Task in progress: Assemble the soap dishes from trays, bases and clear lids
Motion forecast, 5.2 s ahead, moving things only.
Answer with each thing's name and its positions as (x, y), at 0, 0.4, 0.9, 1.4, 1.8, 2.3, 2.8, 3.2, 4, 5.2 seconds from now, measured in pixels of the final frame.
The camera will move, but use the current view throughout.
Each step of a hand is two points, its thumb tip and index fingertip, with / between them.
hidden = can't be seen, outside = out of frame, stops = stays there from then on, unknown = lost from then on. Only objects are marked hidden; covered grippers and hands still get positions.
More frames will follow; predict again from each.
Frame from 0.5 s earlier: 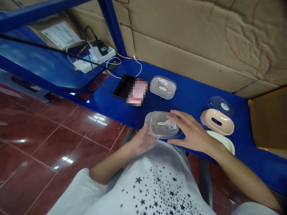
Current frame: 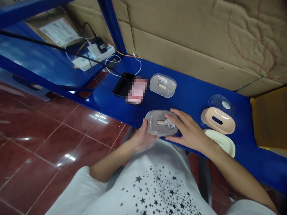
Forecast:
clear oval lid with sticker: (164, 122) (163, 123) (163, 124) (163, 124) (164, 127) (181, 112) (190, 95) stops
gray slotted soap tray: (161, 123) (161, 124) (161, 124) (161, 125) (162, 126) (181, 114) (189, 98) stops
cream oval soap dish base: (161, 122) (161, 123) (161, 123) (161, 124) (162, 126) (180, 114) (188, 98) stops
peach slotted soap tray: (218, 121) (218, 121) (218, 121) (218, 121) (218, 121) (218, 121) (218, 121) (218, 121) (218, 119) (175, 124)
cream oval soap dish base: (222, 143) (222, 143) (222, 143) (222, 143) (222, 143) (222, 143) (222, 143) (218, 142) (172, 129) (177, 123)
left hand: (145, 117)/(165, 118) (144, 118)/(166, 120) (145, 118)/(168, 120) (145, 120)/(167, 120) (145, 122)/(167, 121) (155, 122)/(165, 115) (159, 128)/(168, 126) (160, 131)/(168, 130) (158, 121)/(166, 114) (161, 114)/(170, 112)
right hand: (167, 136)/(165, 115) (167, 137)/(164, 117) (168, 137)/(164, 118) (168, 137)/(165, 117) (167, 139)/(166, 117) (183, 126)/(183, 102) (193, 108)/(198, 84) (208, 158)/(208, 146) (212, 127)/(215, 118) (214, 111)/(225, 95)

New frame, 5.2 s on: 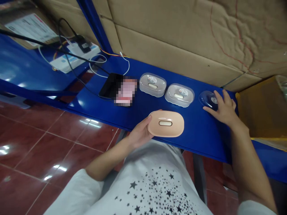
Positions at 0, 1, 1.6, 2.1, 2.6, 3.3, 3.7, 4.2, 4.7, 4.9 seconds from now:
gray slotted soap tray: (152, 87) (152, 87) (152, 87) (152, 87) (152, 87) (152, 87) (152, 87) (151, 92) (153, 119) (152, 118)
cream oval soap dish base: hidden hidden hidden hidden hidden hidden hidden (149, 96) (151, 120) (150, 118)
clear oval lid with sticker: (180, 93) (180, 93) (180, 93) (180, 93) (180, 93) (180, 93) (182, 87) (186, 85) stops
gray slotted soap tray: (179, 96) (179, 96) (179, 96) (179, 96) (179, 96) (179, 96) (181, 90) (185, 89) stops
clear oval lid with sticker: (210, 100) (166, 123) (165, 123) (164, 123) (183, 124) (215, 107) stops
peach slotted soap tray: (165, 124) (164, 125) (163, 126) (162, 125) (182, 126) (213, 110) stops
cream oval soap dish base: (165, 124) (164, 125) (163, 125) (163, 125) (182, 126) hidden hidden hidden hidden hidden
left hand: (152, 114)/(162, 112) (154, 113)/(164, 111) (153, 112)/(163, 110) (153, 113)/(163, 111) (160, 122)/(164, 113) (160, 125)/(166, 123) (160, 126)/(166, 124) (146, 114)/(154, 107) (151, 127)/(156, 111) (150, 126)/(156, 111)
right hand: (204, 108)/(213, 92) (164, 137)/(167, 116) (164, 137)/(168, 116) (164, 138)/(168, 116) (183, 138)/(186, 116) (194, 104)/(204, 74) (175, 96)/(176, 76) (152, 101)/(150, 80) (152, 93)/(152, 76) (152, 93)/(151, 78)

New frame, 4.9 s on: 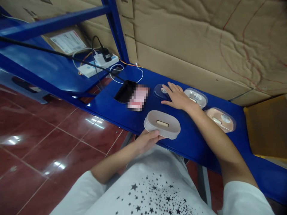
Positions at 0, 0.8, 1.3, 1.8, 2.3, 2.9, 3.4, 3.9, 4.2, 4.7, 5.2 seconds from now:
gray slotted soap tray: (162, 124) (164, 115) (161, 106) stops
cream oval soap dish base: (162, 125) (161, 128) (157, 131) stops
clear oval lid with sticker: (196, 97) (196, 97) (196, 97) (193, 97) (183, 135) (191, 103) (193, 101) stops
gray slotted soap tray: (195, 100) (195, 100) (195, 100) (192, 100) (181, 141) (179, 140) (175, 137) (195, 137) (189, 115) (188, 117) (188, 117)
cream oval soap dish base: (186, 107) (186, 107) (186, 107) (183, 119) (177, 141) (178, 140) (173, 140) (189, 155) (196, 155) (194, 148) (199, 138)
left hand: (160, 132)/(164, 118) (159, 128)/(162, 127) (153, 132)/(155, 143) (161, 143)/(163, 155) (177, 159)/(182, 136) (175, 159)/(184, 139) (174, 153)/(178, 150) (190, 167)/(196, 161) (194, 157)/(197, 156) (189, 151)/(195, 163) (191, 158)/(198, 166)
right hand: (161, 101)/(161, 87) (168, 121)/(161, 116) (165, 113)/(162, 103) (189, 106)/(192, 89) (183, 159)/(166, 118) (187, 113)/(187, 97) (185, 165)/(167, 142) (206, 151)/(191, 142) (192, 121)/(183, 113) (197, 121)/(191, 111) (214, 124)/(219, 106)

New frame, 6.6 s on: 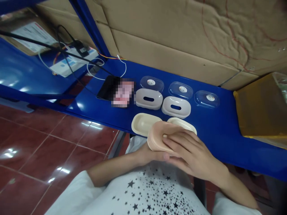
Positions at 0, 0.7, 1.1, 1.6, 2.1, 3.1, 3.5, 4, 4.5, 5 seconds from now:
clear oval lid with sticker: (152, 84) (152, 84) (152, 84) (152, 84) (152, 84) (152, 84) (152, 84) (151, 81) (138, 108) (138, 107)
gray slotted soap tray: (148, 99) (148, 99) (148, 99) (148, 99) (148, 99) (140, 115) (142, 115) (140, 113) (138, 112) (138, 110)
cream oval soap dish base: (145, 124) (145, 124) (145, 124) (145, 124) (149, 126) (139, 120) (143, 114) (141, 113) stops
cream oval soap dish base: (183, 125) (183, 125) (183, 125) (183, 125) (178, 133) (173, 133) stops
peach slotted soap tray: (166, 137) (210, 114) stops
cream oval soap dish base: (164, 143) (180, 157) (185, 146) (219, 140) (214, 141) stops
left hand: (174, 158)/(184, 130) (182, 181)/(190, 147) (194, 168)/(196, 142) (148, 145)/(154, 142) (144, 137)/(142, 115) (138, 127)/(123, 108) (133, 119)/(132, 112) (130, 117)/(132, 109) (130, 117)/(131, 109) (129, 117)/(128, 106)
right hand: (170, 162)/(162, 140) (210, 124)/(206, 116) (189, 169)/(185, 148) (222, 154)/(220, 146) (184, 141)/(175, 133) (147, 125)/(137, 118) (139, 103)/(135, 96) (152, 93)/(148, 76) (141, 123)/(136, 100) (141, 125)/(135, 95)

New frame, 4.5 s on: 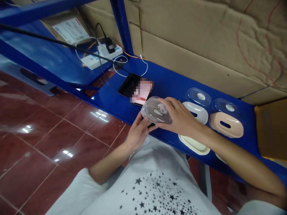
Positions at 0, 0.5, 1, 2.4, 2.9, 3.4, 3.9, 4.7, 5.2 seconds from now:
clear oval lid with sticker: (157, 109) (159, 108) (166, 96) (172, 83) stops
gray slotted soap tray: (157, 113) (159, 111) (165, 100) (172, 86) stops
cream oval soap dish base: (157, 113) (160, 112) (165, 101) (172, 86) stops
clear oval lid with sticker: (199, 97) (199, 97) (199, 97) (199, 97) (199, 97) (199, 97) (195, 102) (180, 130) (197, 100)
gray slotted soap tray: (196, 113) (196, 113) (196, 113) (196, 113) (202, 109) (177, 126) (180, 130) (179, 131) (195, 103)
cream oval soap dish base: (195, 144) (195, 144) (195, 144) (179, 131) (175, 128) (177, 126) (180, 130) (178, 131) (196, 103)
left hand: (149, 116)/(149, 108) (150, 117)/(148, 105) (159, 102)/(157, 97) (163, 120)/(177, 123) (159, 116)/(173, 119) (163, 119)/(171, 118) (165, 119)/(174, 121) (164, 116)/(178, 124) (167, 114)/(180, 116)
right hand: (157, 124)/(156, 101) (159, 126)/(159, 96) (166, 113)/(165, 84) (178, 148)/(173, 140) (199, 126)/(195, 116) (184, 138)/(175, 127) (189, 113)/(195, 97) (182, 145)/(179, 125) (193, 114)/(195, 96)

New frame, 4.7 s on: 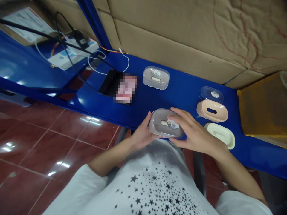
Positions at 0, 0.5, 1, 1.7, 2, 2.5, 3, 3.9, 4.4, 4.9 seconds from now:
clear oval lid with sticker: (167, 122) (182, 91) (184, 86) stops
gray slotted soap tray: (165, 124) (181, 94) (184, 89) stops
cream oval soap dish base: (165, 124) (182, 94) (183, 89) stops
clear oval lid with sticker: (212, 94) (212, 94) (212, 94) (212, 94) (212, 94) (212, 94) (211, 94) (175, 120) (173, 123) (173, 123)
peach slotted soap tray: (212, 111) (212, 111) (212, 111) (212, 111) (212, 109) (178, 119) (176, 122) (176, 122) (175, 125) (174, 125)
cream oval soap dish base: (221, 136) (221, 136) (221, 136) (180, 128) (180, 124) (180, 120) (176, 122) (178, 122) (176, 124) (174, 124)
left hand: (151, 111)/(166, 117) (153, 109)/(167, 109) (155, 115)/(168, 114) (164, 119)/(175, 121) (162, 117)/(172, 116) (159, 109)/(174, 115) (161, 112)/(172, 113) (160, 109)/(176, 114) stops
right hand: (172, 137)/(166, 118) (181, 105)/(181, 86) (203, 121)/(201, 112) (177, 138)/(176, 122) (206, 116)/(207, 108) (173, 133)/(164, 125) (203, 107)/(202, 95) (181, 134)/(177, 116) (174, 138)/(173, 124) (174, 139)/(172, 127)

